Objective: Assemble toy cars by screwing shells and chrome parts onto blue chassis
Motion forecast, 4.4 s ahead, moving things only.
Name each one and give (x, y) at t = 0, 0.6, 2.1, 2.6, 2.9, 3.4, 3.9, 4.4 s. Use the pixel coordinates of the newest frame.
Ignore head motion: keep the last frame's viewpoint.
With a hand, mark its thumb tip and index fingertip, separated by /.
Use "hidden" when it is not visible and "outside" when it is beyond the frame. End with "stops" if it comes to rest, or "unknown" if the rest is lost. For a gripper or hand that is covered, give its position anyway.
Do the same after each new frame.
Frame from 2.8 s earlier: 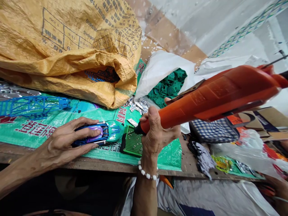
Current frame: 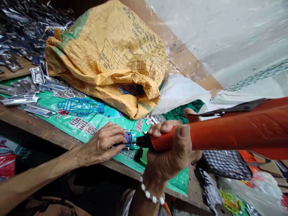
orange electric screwdriver: (223, 131) (221, 135) hidden (210, 137) (207, 137) (205, 136) (207, 137) (218, 139)
left hand: (125, 143)/(125, 145) (125, 144)/(128, 143) (122, 148)/(127, 141) (123, 150)/(127, 142) (123, 148)/(127, 142) (123, 147)/(129, 141) stops
right hand: (179, 122)/(192, 112) (188, 125)/(196, 116) unknown

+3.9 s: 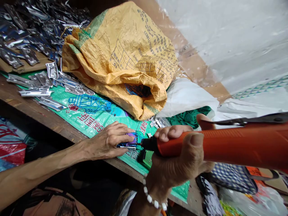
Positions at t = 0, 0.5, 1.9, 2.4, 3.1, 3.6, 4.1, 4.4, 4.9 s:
orange electric screwdriver: (225, 145) (236, 148) (229, 139) (227, 138) (229, 146) (225, 144) (221, 144) (232, 149) hidden
left hand: (129, 146)/(134, 141) (127, 147)/(136, 141) (127, 147)/(136, 142) (127, 147)/(136, 142) (127, 143)/(135, 139) (128, 146)/(135, 141) (128, 147)/(135, 141) (128, 147)/(133, 142) (129, 156)/(132, 153)
right hand: (190, 128)/(202, 120) (212, 128)/(199, 135) (201, 122)/(186, 134) (200, 128)/(209, 119) (210, 135)/(202, 129) (196, 132)/(200, 124) (195, 135)/(206, 120) (198, 135)/(209, 124) (240, 159)/(237, 148)

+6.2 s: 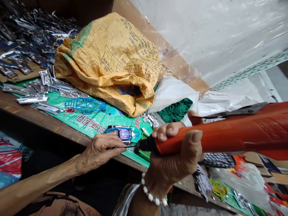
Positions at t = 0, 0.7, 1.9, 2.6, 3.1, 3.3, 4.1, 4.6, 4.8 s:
orange electric screwdriver: (223, 135) (207, 129) (196, 125) (205, 112) (227, 127) (216, 132) (206, 116) (210, 99) (210, 99)
green and purple toy car: (122, 134) (125, 136) (124, 135) (124, 136) (126, 134) (126, 136) (128, 140) (136, 152) (140, 155)
left hand: (125, 149)/(126, 151) (120, 143)/(127, 131) (121, 142)/(128, 130) (120, 141)/(129, 131) (119, 138)/(127, 127) (121, 142)/(128, 129) (124, 142)/(126, 129) (136, 154)/(134, 140) (137, 161)/(137, 138)
right hand: (192, 127)/(193, 120) (173, 120)/(182, 113) (154, 115)/(172, 105) (146, 111)/(161, 107) (185, 123)/(196, 117) (183, 128)/(190, 122) (178, 133)/(202, 126) (171, 156)/(180, 144) (158, 162)/(164, 147)

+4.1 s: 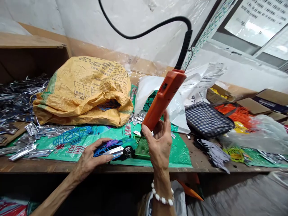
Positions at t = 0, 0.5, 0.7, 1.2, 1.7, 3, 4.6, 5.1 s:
orange electric screwdriver: (162, 101) (157, 87) stops
green and purple toy car: (116, 149) (121, 156) (125, 157) (131, 167) (135, 173) (115, 165) hidden hidden
left hand: (111, 153)/(113, 140) (119, 158)/(120, 146) (121, 163)/(121, 144) (127, 175)/(129, 154) (129, 184)/(133, 157) (104, 159)/(110, 153) unknown
right hand: (143, 124)/(163, 109) (149, 146)/(158, 131) (142, 156)/(149, 140) (148, 165)/(153, 148) (144, 186)/(144, 161) (131, 146)/(134, 135) (114, 146)/(115, 148) (114, 147)/(117, 149)

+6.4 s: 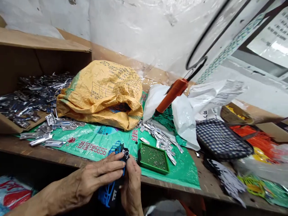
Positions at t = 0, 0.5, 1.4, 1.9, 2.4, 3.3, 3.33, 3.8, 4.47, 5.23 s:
blue lattice car frame: (107, 153) (124, 175) (124, 176) (128, 174) (126, 170) (124, 167) (124, 167) (122, 148) (122, 150) (125, 150)
black wheeled car base: (118, 179) (129, 180) (128, 182) (133, 177) (129, 169) (127, 166) (127, 166) (124, 152) (124, 152) (127, 150)
right hand: (129, 161)/(123, 156) (138, 168)/(132, 164) (137, 169)/(132, 171) (136, 179)/(134, 170) (134, 168)/(130, 165) (127, 163)/(128, 159) (127, 163)/(128, 159) (135, 155)/(135, 149) (157, 139)/(155, 141) (113, 112)/(115, 109)

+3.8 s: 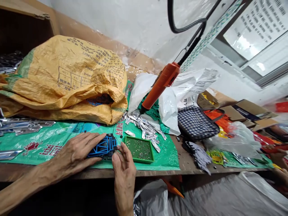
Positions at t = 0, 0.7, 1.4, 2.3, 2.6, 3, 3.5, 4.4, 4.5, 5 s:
blue lattice car frame: (102, 146) (104, 147) (107, 146) hidden hidden hidden (103, 148) (105, 150) stops
black wheeled car base: (104, 150) (106, 150) (109, 147) hidden hidden hidden (106, 151) (108, 154) stops
green car hood shell: hidden hidden hidden hidden hidden hidden (151, 124) (113, 138) (115, 139) (116, 144)
left hand: (99, 155)/(107, 138) (100, 151)/(104, 137) (106, 159)/(108, 142) unknown
right hand: (116, 153)/(118, 145) (141, 131)/(139, 133) (92, 105)/(95, 101) (146, 115)/(148, 112) (143, 111)/(145, 108) (145, 114)/(146, 112) (148, 126)/(149, 124) (117, 135)/(123, 147) (115, 139)/(119, 150) (120, 152)/(119, 133)

